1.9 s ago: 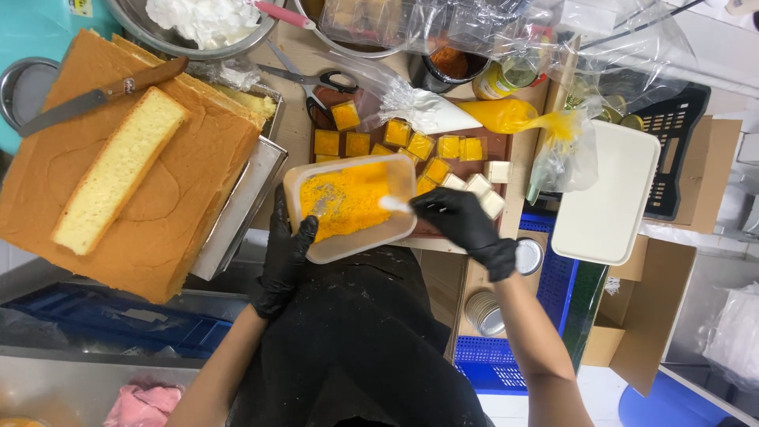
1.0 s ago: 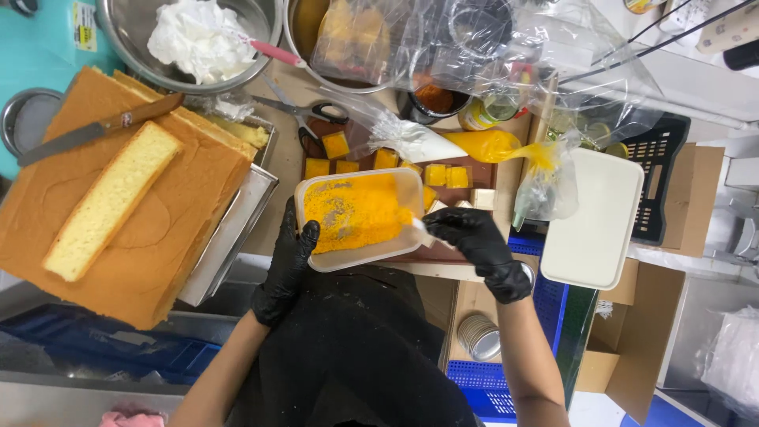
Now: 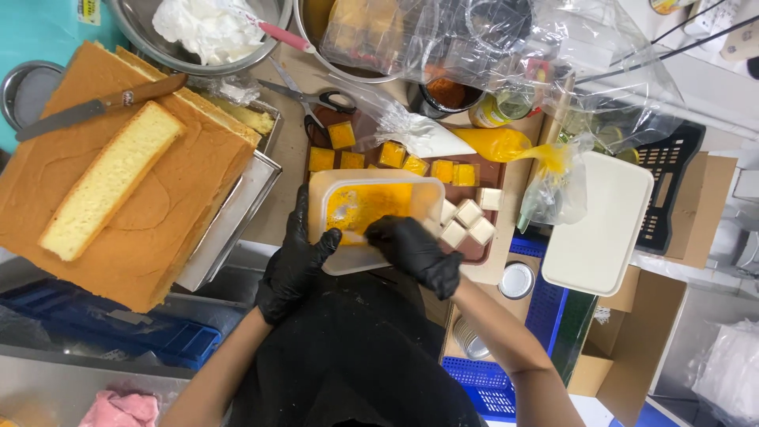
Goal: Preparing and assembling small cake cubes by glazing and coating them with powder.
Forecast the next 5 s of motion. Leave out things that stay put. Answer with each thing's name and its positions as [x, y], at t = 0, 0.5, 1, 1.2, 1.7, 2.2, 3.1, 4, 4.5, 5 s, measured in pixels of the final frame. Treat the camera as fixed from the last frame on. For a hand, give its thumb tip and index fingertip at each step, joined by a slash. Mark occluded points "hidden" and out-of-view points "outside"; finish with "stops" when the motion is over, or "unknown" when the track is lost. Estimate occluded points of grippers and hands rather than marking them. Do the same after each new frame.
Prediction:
clear plastic tub of yellow powder: [372, 217] [363, 214] [364, 199] [361, 199] [348, 202] [361, 222] [345, 212] [345, 231] [355, 225] [357, 230]
small white plastic spoon: [415, 198] [359, 232] [461, 202] [485, 190] [458, 178] [355, 223] [484, 185] [321, 247] [329, 229] [339, 210]
left hand: [348, 220]/[304, 186] [338, 213]/[305, 184] [333, 207]/[304, 180] [326, 206]/[308, 182] [318, 215]/[282, 185] [335, 223]/[301, 193] [313, 213]/[281, 190] [324, 230]/[291, 200] [321, 222]/[289, 200] [330, 234]/[301, 196]
right hand: [372, 241]/[364, 233] [375, 238]/[373, 228] [468, 214]/[473, 204] [489, 193]/[494, 188] [471, 195]/[477, 187] [373, 233]/[369, 222] [494, 199]/[495, 192] [377, 233]/[373, 219] [327, 236]/[337, 216] [348, 219]/[349, 211]

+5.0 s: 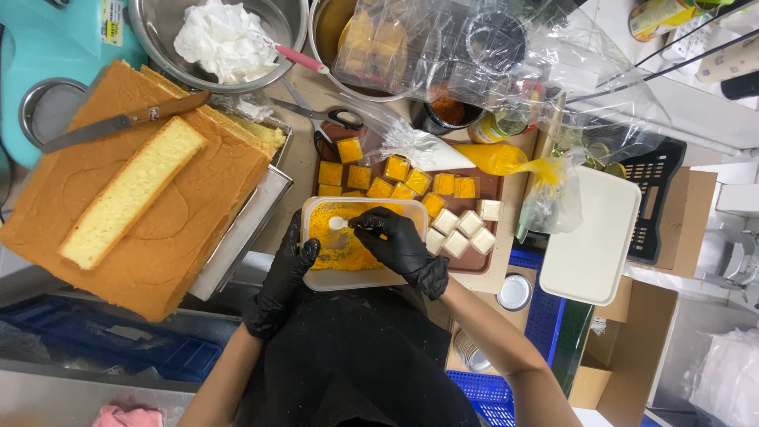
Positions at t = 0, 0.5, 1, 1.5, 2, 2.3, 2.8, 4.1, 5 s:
clear plastic tub of yellow powder: [362, 243] [362, 239] [348, 233] [346, 233] [362, 232] [347, 232] [337, 232] outside outside
small white plastic spoon: [344, 224] [344, 235] [444, 194] [420, 189] [398, 212] [385, 224] hidden [24, 134] [24, 134]
left hand: [336, 248]/[306, 211] [337, 243]/[312, 210] [311, 240]/[295, 213] [310, 247]/[290, 216] [325, 240]/[303, 204] [320, 234]/[290, 209] [299, 234]/[281, 219] outside [128, 191]/[98, 148]
right hand: [353, 232]/[353, 224] [368, 241]/[367, 231] [454, 204]/[458, 193] [437, 202]/[440, 192] [348, 247]/[345, 240] [407, 226]/[403, 215] [437, 195]/[433, 182] [431, 264]/[434, 240] [455, 271]/[462, 249]

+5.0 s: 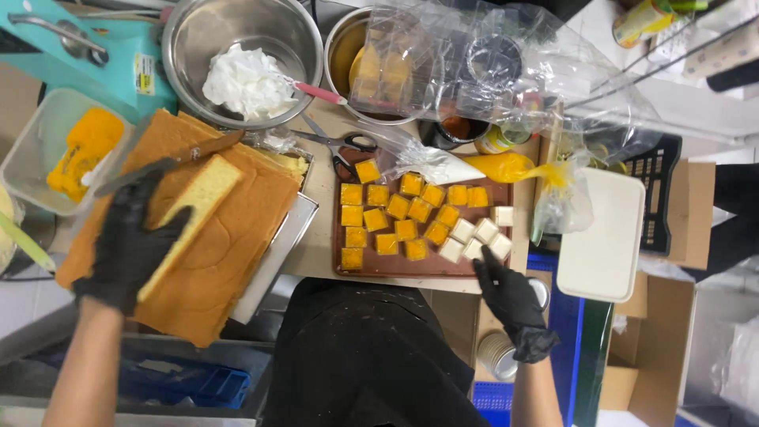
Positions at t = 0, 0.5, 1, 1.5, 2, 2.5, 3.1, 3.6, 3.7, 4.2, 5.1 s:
knife with wooden handle: [173, 160] [173, 160] [201, 153] [264, 213] [270, 217] [256, 208] [256, 215] [249, 236] [249, 237] [254, 238] [255, 223]
long strip of sponge cake: [192, 219] [184, 226] [187, 236] [189, 223] [194, 235] [196, 240] [193, 269] [200, 266] [199, 266] [206, 265] [188, 279]
left hand: [180, 211]/[156, 175] [215, 220]/[188, 188] [199, 236]/[196, 198] [212, 201]/[208, 177] [208, 197]/[205, 186] [210, 202]/[209, 200] [196, 229]/[199, 217] [197, 238]/[197, 226] [198, 241]/[198, 223] [204, 246]/[200, 228] [199, 251]/[173, 196]
right hand: [478, 271]/[482, 251] [289, 187]/[271, 167] [243, 161]/[207, 139] [291, 230]/[280, 213] [300, 241]/[294, 221] [298, 234]/[286, 212] [304, 233]/[291, 221] [300, 252]/[287, 232] [300, 252]/[288, 232] [297, 256]/[291, 232] [298, 234]/[288, 216]

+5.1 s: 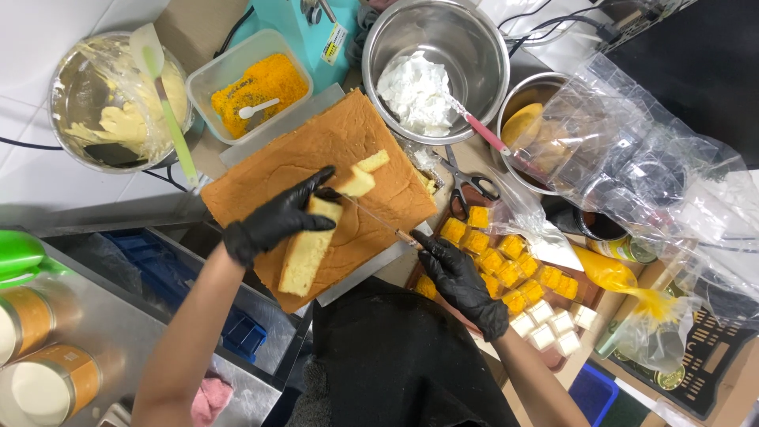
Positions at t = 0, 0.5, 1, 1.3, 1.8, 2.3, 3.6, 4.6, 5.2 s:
knife with wooden handle: [385, 224] [369, 248] [375, 247] [375, 245] [366, 233] [373, 247] [362, 246] [378, 257] [368, 259]
long strip of sponge cake: [310, 246] [319, 250] [327, 240] [330, 240] [333, 238] [317, 241] [325, 240] [314, 230] [327, 230]
left hand: [335, 228]/[331, 168] [333, 244]/[320, 215] [337, 237]/[330, 213] [335, 239]/[330, 219] [338, 234]/[328, 222] [317, 234]/[311, 207] [313, 245]/[314, 227] [318, 249]/[316, 220] [320, 252]/[315, 226]
right hand: [423, 254]/[419, 233] [414, 273]/[404, 250] [423, 276]/[412, 253] [422, 274]/[413, 249] [405, 255]/[397, 230] [412, 271]/[399, 249] [403, 267]/[397, 241] [430, 277]/[416, 259] [421, 277]/[407, 253]

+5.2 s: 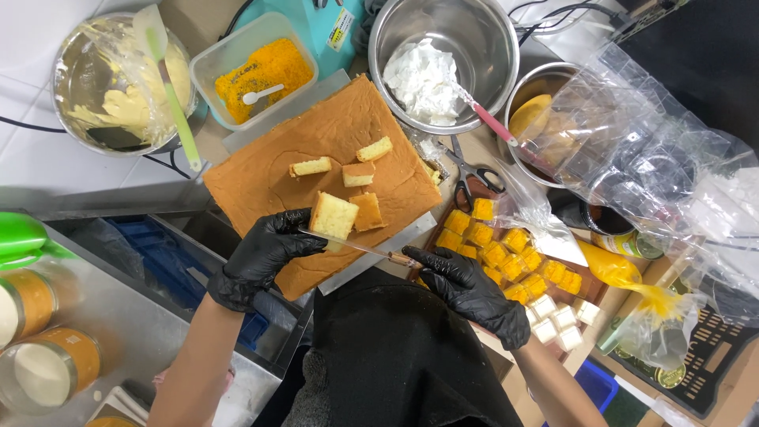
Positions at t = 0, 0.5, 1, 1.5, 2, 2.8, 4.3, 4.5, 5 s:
knife with wooden handle: [374, 251] [373, 251] [336, 238] [378, 231] [353, 253] [339, 207] stops
long strip of sponge cake: [332, 222] [331, 225] [317, 222] [293, 234] [299, 227] [308, 217] stops
square piece of sponge cake: hidden hidden hidden [325, 181] [319, 177] [474, 252] [456, 242] stops
left hand: [325, 244]/[320, 218] [317, 246]/[314, 219] [303, 243]/[298, 221] [304, 208]/[303, 206] [319, 190]/[298, 169] [468, 246]/[472, 242] [454, 251]/[450, 242] stops
right hand: [426, 271]/[413, 246] [423, 271]/[410, 245] [394, 262]/[379, 232] [423, 283]/[409, 255] [396, 302]/[386, 265] [497, 301]/[489, 291] [462, 244]/[468, 234] [462, 244]/[469, 233] [455, 244]/[471, 230]

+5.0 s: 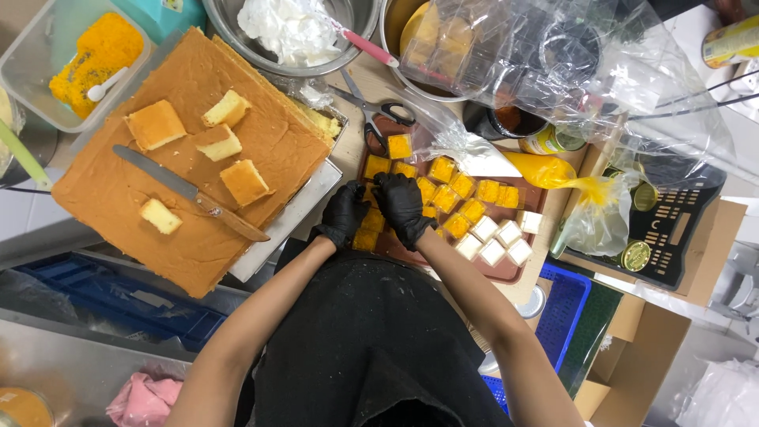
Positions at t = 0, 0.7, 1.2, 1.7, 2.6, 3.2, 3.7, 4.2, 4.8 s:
square piece of sponge cake: [155, 125] [155, 125] [155, 125] [155, 125] [376, 232] [356, 233] [373, 219] [374, 216] [377, 211]
left hand: [371, 199]/[364, 188] [374, 193]/[362, 185] [363, 218]/[352, 219] [256, 215]/[244, 207] [391, 243]/[366, 215] [369, 245]/[348, 218] [382, 234]/[369, 216] [385, 229]/[372, 207] [379, 223]/[370, 206]
right hand: [368, 193]/[380, 174] [368, 202]/[383, 184] [369, 204]/[377, 187] [366, 204]/[372, 182] [393, 224]/[394, 213] [378, 199]/[385, 191] [382, 219]/[387, 212] [383, 220]/[390, 209] [380, 228]/[381, 204]

